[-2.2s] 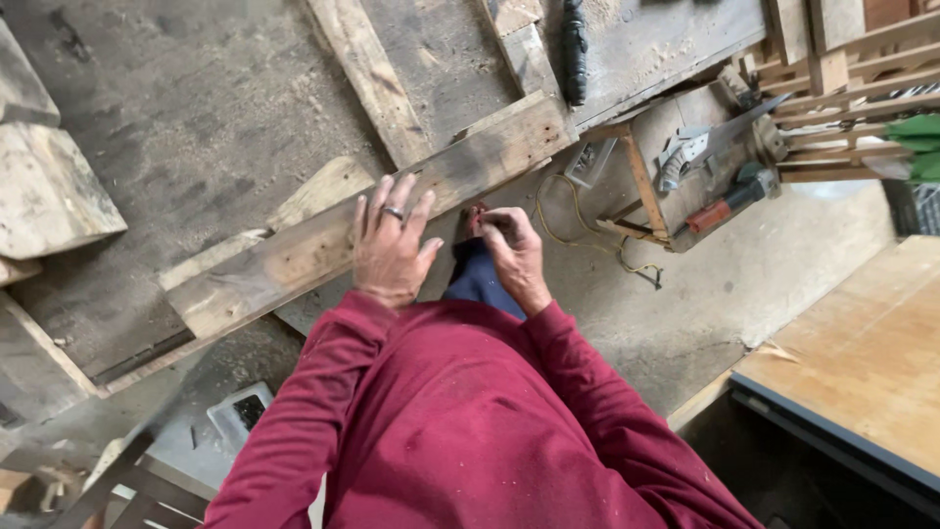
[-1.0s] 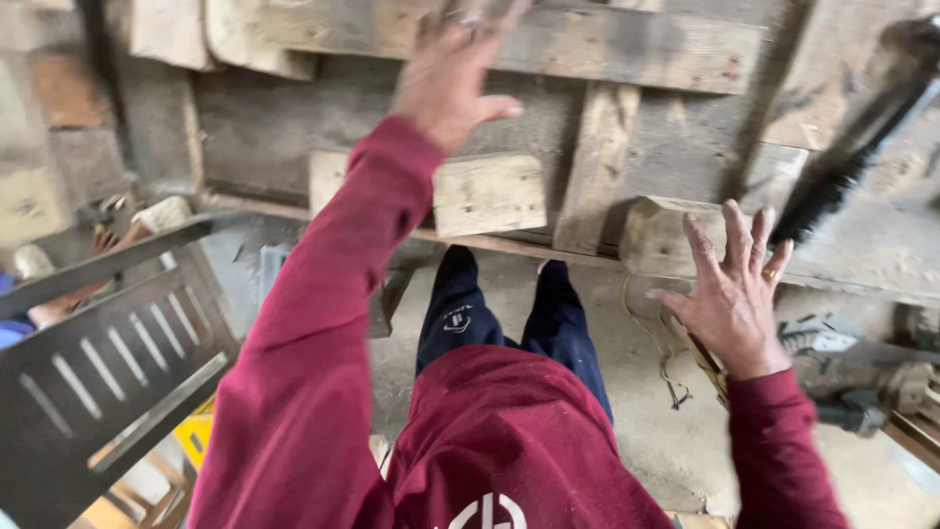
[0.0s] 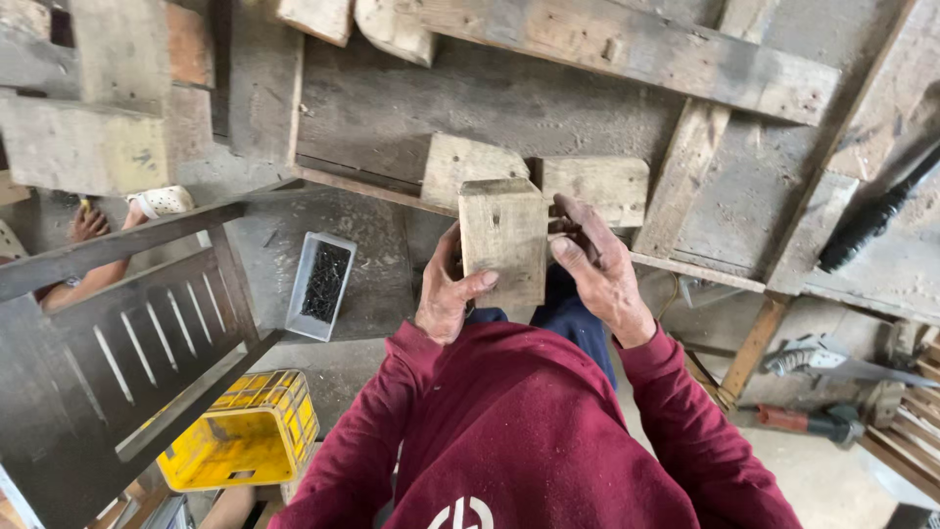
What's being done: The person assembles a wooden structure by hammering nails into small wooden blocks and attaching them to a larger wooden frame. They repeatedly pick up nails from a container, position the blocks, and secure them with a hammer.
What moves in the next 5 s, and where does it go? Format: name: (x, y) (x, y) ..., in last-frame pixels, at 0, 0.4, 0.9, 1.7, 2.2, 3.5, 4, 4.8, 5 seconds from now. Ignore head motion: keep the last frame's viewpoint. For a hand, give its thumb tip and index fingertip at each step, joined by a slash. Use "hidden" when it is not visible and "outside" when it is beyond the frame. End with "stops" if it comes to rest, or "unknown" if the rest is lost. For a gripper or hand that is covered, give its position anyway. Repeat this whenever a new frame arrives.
chamfered wooden block: (470, 165) (470, 165) (585, 89) (727, 226) (732, 227) (745, 209) (758, 201) (651, 219) (711, 228)
chamfered wooden block: (595, 188) (595, 188) (595, 188) (595, 188) (595, 188) (634, 198) (614, 193) (624, 191) (628, 191)
chamfered wooden block: (502, 240) (446, 248) (436, 198) (496, 182) (515, 192) (445, 156) stops
left hand: (493, 276)/(471, 217) (430, 281)/(417, 224) (406, 216)/(422, 180) (470, 211)/(492, 195) (468, 222)/(504, 155) (607, 244)/(657, 156) (591, 238)/(648, 156) (646, 251)/(634, 200) (698, 244)/(703, 216)
right hand: (555, 244)/(562, 197) (497, 223)/(497, 157) (573, 171)/(613, 88) (691, 264)/(760, 225) (703, 264)/(769, 220) (711, 260)/(780, 209) (740, 258)/(784, 195) (705, 279)/(705, 212) (746, 295)/(753, 226)

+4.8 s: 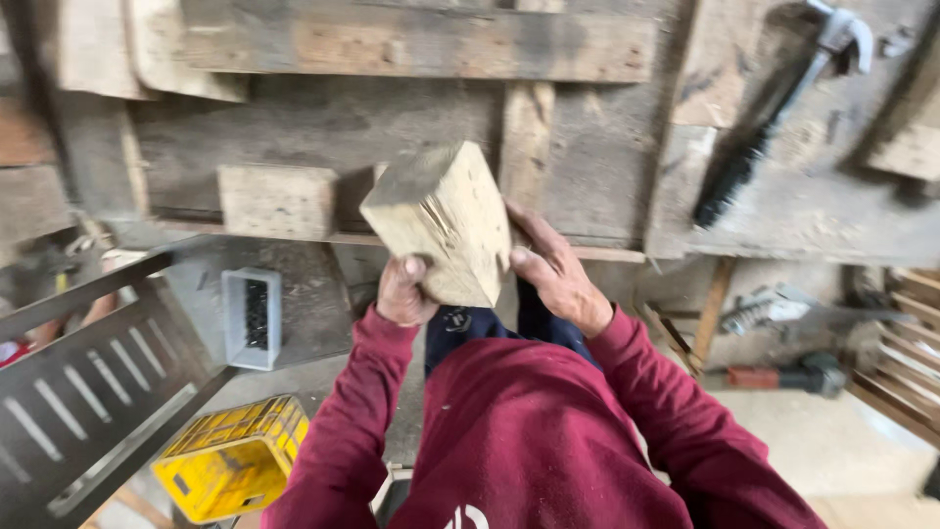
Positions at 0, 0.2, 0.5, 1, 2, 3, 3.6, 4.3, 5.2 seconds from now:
chamfered wooden block: (441, 220) (514, 212) (572, 177) (590, 168) (621, 193) (638, 175) (639, 195) (609, 199) (609, 199)
chamfered wooden block: (423, 195) (414, 196) (414, 196) (414, 196) (474, 205) (469, 187) (469, 187) (415, 196) (439, 178)
chamfered wooden block: (276, 201) (276, 201) (276, 201) (276, 201) (276, 201) (276, 201) (276, 201) (259, 187) (256, 164)
left hand: (413, 261)/(435, 202) (481, 237)/(519, 198) (572, 237)/(519, 145) (579, 231)/(581, 128) (452, 249)/(464, 165) (586, 220)/(614, 135) (579, 238)/(611, 158) (276, 218)/(280, 142) (397, 111)/(350, 77)
right hand: (499, 271)/(496, 199) (541, 280)/(563, 198) (580, 257)/(595, 221) (565, 267)/(568, 248) (516, 210)/(517, 201) (678, 222)/(689, 136) (674, 245)/(687, 173) (434, 235)/(404, 161) (572, 109)/(607, 73)

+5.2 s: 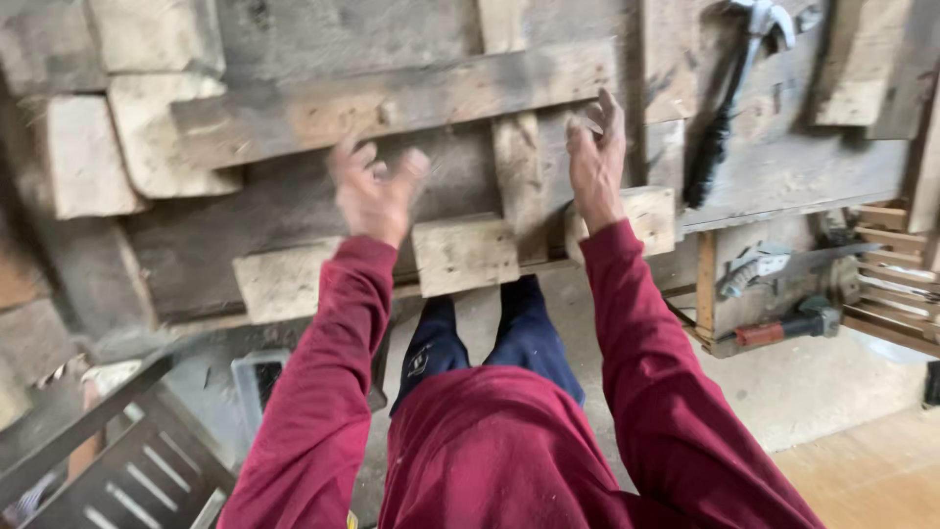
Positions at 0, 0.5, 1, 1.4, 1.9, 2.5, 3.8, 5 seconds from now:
long weathered wooden plank: (399, 103) (443, 100) (463, 230) (509, 244) (542, 237) (541, 235) (490, 244) (528, 223)
chamfered wooden block: (634, 222) (634, 222) (634, 222) (634, 222) (667, 190) (657, 190) (627, 184) (674, 167)
left hand: (417, 165)/(363, 140) (355, 128)/(366, 122) (374, 260)/(383, 260) (614, 285)/(615, 237) (638, 263)/(675, 188) (640, 257)/(675, 196) (543, 266)/(566, 199) (659, 239)/(698, 174)
right hand: (576, 129)/(602, 90) (676, 82)/(676, 81) (676, 217)/(679, 210) (669, 259)/(678, 230) (657, 254)/(693, 171) (658, 248)/(686, 175) (669, 219)/(672, 212) (667, 228)/(691, 156)

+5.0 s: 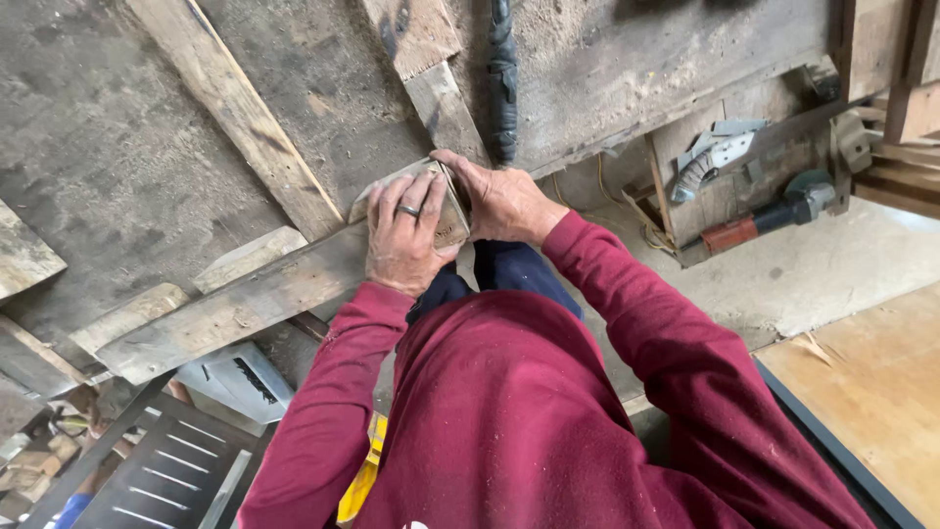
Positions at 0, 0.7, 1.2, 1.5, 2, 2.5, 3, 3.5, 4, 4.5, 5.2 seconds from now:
long weathered wooden plank: (294, 282) (275, 280) outside stops
chamfered wooden block: (404, 179) (388, 182) (447, 75) stops
left hand: (457, 240)/(442, 174) (463, 248)/(446, 177) (466, 265)/(418, 197) (338, 366)/(325, 347) outside (178, 488)/(176, 482) (152, 488)/(162, 478) (132, 499)/(139, 485) (125, 511)/(128, 501) (122, 520)/(130, 505) outside/(146, 519)
right hand: (453, 231)/(438, 148) (464, 220)/(440, 144) (454, 235)/(446, 217) (387, 328)/(375, 324) (142, 526)/(133, 528) (160, 488)/(132, 488) (161, 479)/(146, 480) (109, 520)/(101, 515) (147, 471)/(146, 462) (112, 525)/(113, 513) (127, 516)/(133, 507)

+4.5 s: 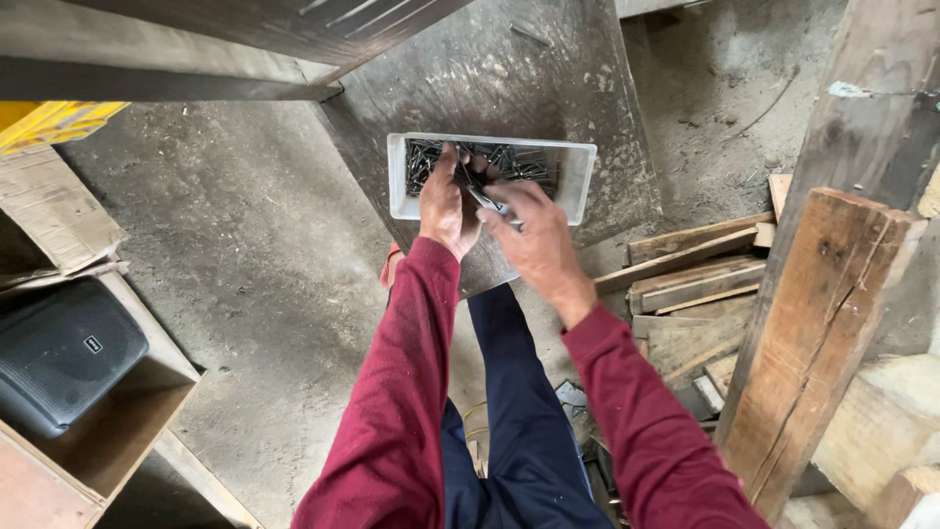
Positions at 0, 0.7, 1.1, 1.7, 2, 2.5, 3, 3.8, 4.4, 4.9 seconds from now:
handful of dark nails: (473, 181) (441, 186) (443, 194) (450, 252) (640, 385) outside outside outside outside outside
left hand: (442, 145)/(463, 163) (400, 154)/(431, 180) (428, 166)/(445, 169) (456, 212)/(470, 211) (656, 371)/(651, 381) outside outside outside outside outside
right hand: (496, 212)/(501, 197) (497, 228)/(497, 226) (508, 177)/(506, 161) (524, 237)/(525, 233) (698, 396)/(691, 390) outside outside outside outside outside

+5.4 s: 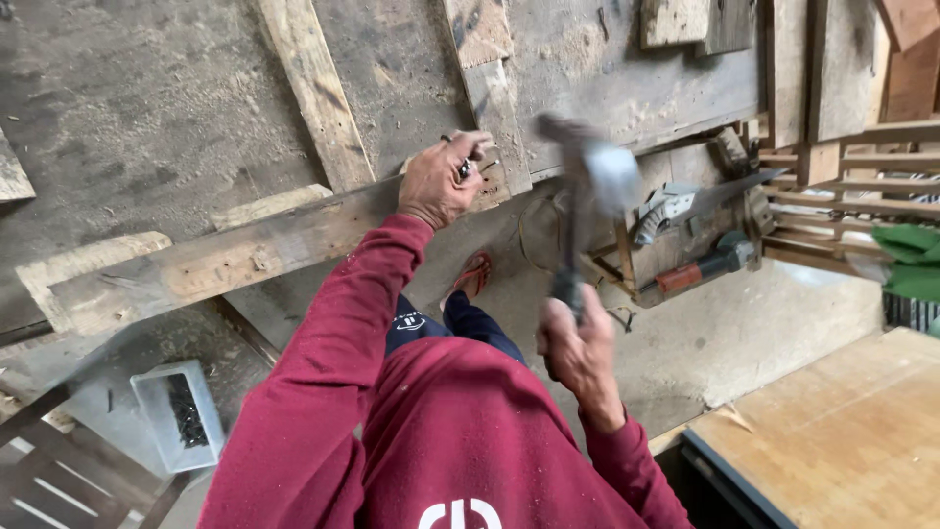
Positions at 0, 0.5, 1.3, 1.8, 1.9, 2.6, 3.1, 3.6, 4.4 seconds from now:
claw hammer with black grip: (573, 235) (705, 202) (562, 254) (766, 426) (549, 243) (720, 303) (566, 232) (519, 242) (488, 272)
handful of dark nails: (464, 169) (427, 142) (482, 172) (440, 149) (431, 143) (426, 147) (423, 147) (396, 202) (412, 208)
left hand: (469, 164)/(481, 136) (432, 128)/(431, 120) (505, 172)/(484, 173) (450, 137)/(450, 128) (440, 134)/(438, 122) (437, 131)/(434, 125) (438, 131)/(434, 131) (374, 167)/(383, 162) (437, 214)/(435, 204)
right hand: (552, 294)/(551, 299) (630, 303)/(612, 296) (541, 306)/(543, 310) (647, 407)/(638, 340) (558, 280)/(563, 285) (698, 337)/(661, 317) (554, 303)/(555, 310) (524, 303)/(528, 307) (482, 323)/(488, 329)

